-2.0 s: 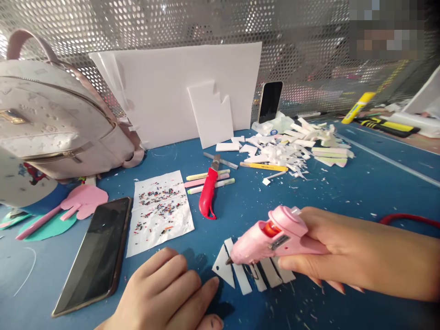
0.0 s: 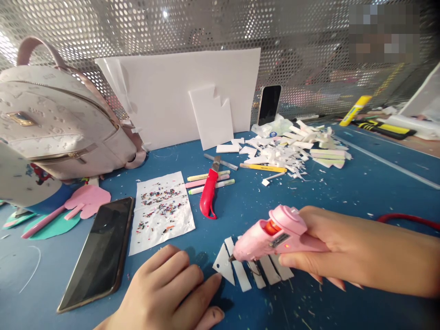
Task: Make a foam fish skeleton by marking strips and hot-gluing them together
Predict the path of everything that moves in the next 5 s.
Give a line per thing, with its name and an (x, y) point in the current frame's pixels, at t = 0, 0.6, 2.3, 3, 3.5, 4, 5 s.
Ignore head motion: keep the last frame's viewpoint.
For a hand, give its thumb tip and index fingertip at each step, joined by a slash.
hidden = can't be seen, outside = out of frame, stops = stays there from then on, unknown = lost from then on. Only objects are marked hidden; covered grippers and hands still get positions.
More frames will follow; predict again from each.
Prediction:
pink hot glue gun: (277, 236) (276, 244) hidden (289, 234) (290, 227) (289, 226) (279, 226)
right hand: (276, 253)/(290, 260) (275, 270)/(256, 259) unknown

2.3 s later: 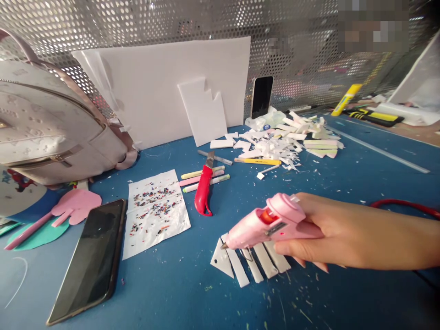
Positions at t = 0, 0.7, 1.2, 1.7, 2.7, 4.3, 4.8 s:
pink hot glue gun: hidden (281, 230) (282, 222) (281, 221) (271, 221) (429, 158) (433, 165)

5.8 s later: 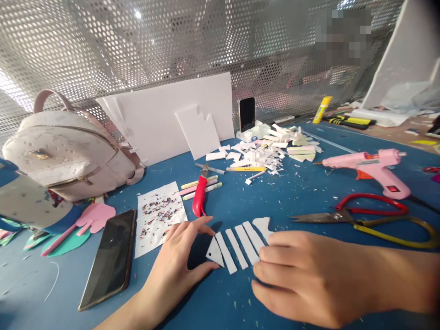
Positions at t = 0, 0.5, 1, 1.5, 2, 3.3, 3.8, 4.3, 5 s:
left hand: (217, 260)/(213, 222) (217, 263)/(211, 221) (215, 269)/(207, 225) (216, 264)/(211, 221) (216, 267)/(209, 223) (216, 263)/(210, 227) (215, 266)/(210, 231) stops
right hand: (271, 289)/(266, 292) (267, 306)/(268, 301) (254, 285)/(258, 287) (254, 268)/(255, 274) (253, 242)/(257, 254) (257, 233)/(259, 240) (257, 241)/(256, 250) (266, 306)/(262, 305) (260, 263)/(259, 274)

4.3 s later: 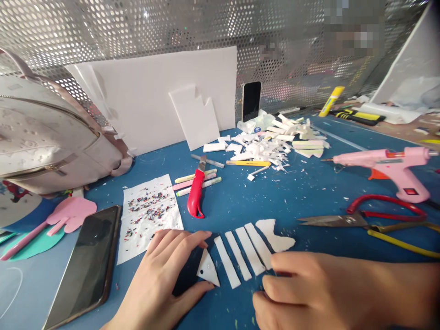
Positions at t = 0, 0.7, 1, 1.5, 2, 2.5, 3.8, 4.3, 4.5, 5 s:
left hand: (213, 279)/(209, 235) (212, 280)/(209, 237) (212, 278)/(209, 236) (213, 282)/(209, 240) (204, 276)/(204, 261) (205, 277)/(204, 262) (202, 271)/(204, 268) (199, 269)/(205, 270) (202, 270)/(207, 265) (204, 270)/(206, 266)
right hand: outside/(268, 325) (269, 279)/(269, 296) (267, 269)/(267, 287) (262, 252)/(259, 267) (263, 250)/(259, 265) (263, 248)/(258, 262) (261, 247)/(258, 255) (260, 246)/(261, 255) (261, 248)/(259, 256) (257, 245)/(257, 253)

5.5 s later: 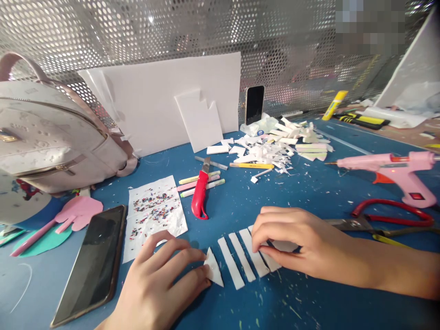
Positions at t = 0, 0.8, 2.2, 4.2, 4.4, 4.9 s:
left hand: (205, 268)/(207, 270) (206, 269)/(208, 273) (202, 264)/(207, 270) (210, 275)/(209, 263) (219, 282)/(210, 249) (225, 284)/(215, 248)

